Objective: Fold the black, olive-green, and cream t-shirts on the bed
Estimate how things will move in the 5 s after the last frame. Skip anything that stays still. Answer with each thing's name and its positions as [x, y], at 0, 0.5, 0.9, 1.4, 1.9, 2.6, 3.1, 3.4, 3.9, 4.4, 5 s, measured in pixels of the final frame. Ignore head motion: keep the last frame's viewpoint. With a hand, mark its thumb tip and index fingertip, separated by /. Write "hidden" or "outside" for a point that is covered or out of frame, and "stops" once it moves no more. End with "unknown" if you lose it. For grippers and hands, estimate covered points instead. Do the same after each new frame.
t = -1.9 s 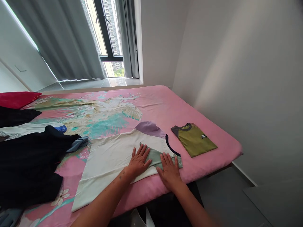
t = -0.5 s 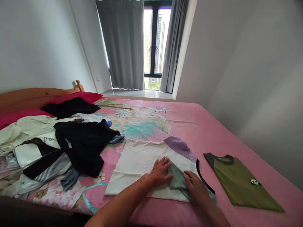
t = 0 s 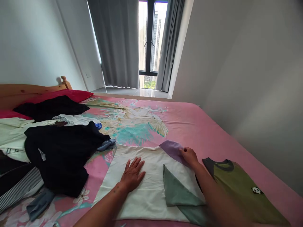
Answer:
cream t-shirt with lilac and green sleeves: [149, 178] [148, 179] [147, 180] [146, 182] [149, 183] [147, 186] [148, 184] stops
left hand: [144, 173]/[145, 162] [144, 173]/[145, 162] [144, 173]/[144, 162] [143, 173]/[143, 161] [144, 175]/[147, 172] [133, 171]/[137, 172] [146, 183]/[148, 185] [149, 181]/[149, 180] [151, 183]/[151, 183] [141, 178]/[146, 175] [138, 160]/[141, 159]

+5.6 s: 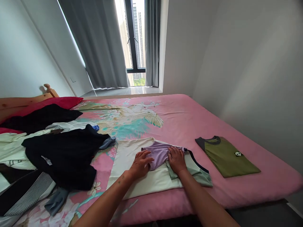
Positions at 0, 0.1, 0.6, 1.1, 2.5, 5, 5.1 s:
cream t-shirt with lilac and green sleeves: [151, 167] [152, 168] [152, 168] [152, 169] [151, 170] [158, 171] [156, 171]
left hand: [147, 165]/[154, 160] [149, 165]/[155, 164] [151, 171]/[155, 168] [127, 160]/[131, 157] [118, 159]/[121, 160] [147, 166]/[149, 161] [141, 161]/[143, 157]
right hand: [170, 154]/[168, 149] [170, 154]/[168, 149] [171, 154]/[170, 148] [145, 174]/[147, 167] [182, 150]/[181, 149] unknown

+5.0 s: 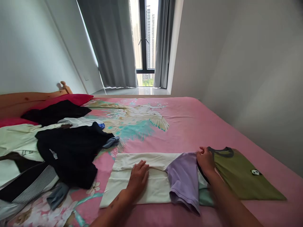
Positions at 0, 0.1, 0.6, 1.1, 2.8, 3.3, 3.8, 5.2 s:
cream t-shirt with lilac and green sleeves: [159, 178] [157, 177] [159, 178] [156, 180] [153, 173] [153, 175] [155, 175] [157, 178]
left hand: [148, 171]/[150, 165] [142, 165]/[145, 160] [131, 165]/[126, 157] [113, 182]/[117, 176] [172, 173]/[174, 169] unknown

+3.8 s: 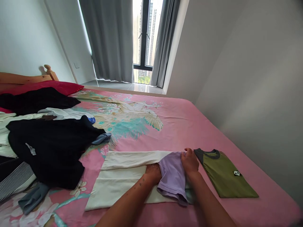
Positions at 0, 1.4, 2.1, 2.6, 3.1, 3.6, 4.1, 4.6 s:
cream t-shirt with lilac and green sleeves: [147, 175] [149, 178] [147, 177] [153, 178] stops
left hand: [165, 172]/[166, 165] [106, 177]/[112, 170] [116, 185]/[119, 180] [166, 201]/[173, 186] [170, 195]/[174, 190] [158, 187]/[165, 185] [178, 200]/[182, 186] [180, 196]/[184, 192]
right hand: [182, 152]/[183, 150] [171, 160]/[172, 155] [190, 196]/[188, 187] [191, 199]/[187, 195] [191, 202]/[190, 196] [192, 201]/[189, 195] [191, 194]/[187, 187] [196, 198]/[187, 189]

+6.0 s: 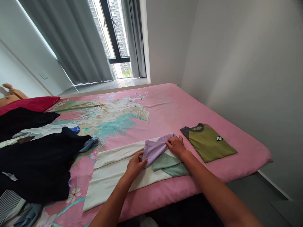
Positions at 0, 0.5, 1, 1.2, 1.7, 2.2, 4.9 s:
cream t-shirt with lilac and green sleeves: [138, 165] [139, 166] [137, 166] [138, 166] [139, 171] [135, 175] [163, 156]
left hand: [147, 159]/[146, 154] [145, 160]/[143, 151] [151, 157]/[153, 148] [151, 158]/[152, 148] [146, 163]/[145, 152] [81, 197]/[89, 186] [173, 152]/[170, 143]
right hand: [166, 142]/[167, 143] [168, 139]/[167, 139] [157, 151]/[159, 142] [161, 146]/[164, 138] [154, 153]/[155, 145] [100, 184]/[99, 176] unknown

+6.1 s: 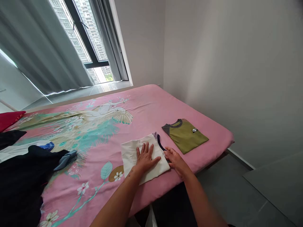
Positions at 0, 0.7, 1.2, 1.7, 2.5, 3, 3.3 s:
cream t-shirt with lilac and green sleeves: [145, 158] [143, 163] [141, 167] [137, 165] [108, 153] [117, 184] [116, 187]
left hand: [159, 157]/[153, 145] [136, 190]/[137, 173] [127, 190]/[121, 177] [125, 190]/[123, 180] [91, 178]/[100, 171] outside/[105, 216] [89, 226]/[95, 211]
right hand: [166, 150]/[164, 147] [126, 167]/[121, 162] [128, 154]/[123, 148] [125, 153]/[123, 154] [131, 149]/[125, 150] [148, 189]/[140, 189] [143, 176]/[141, 173]

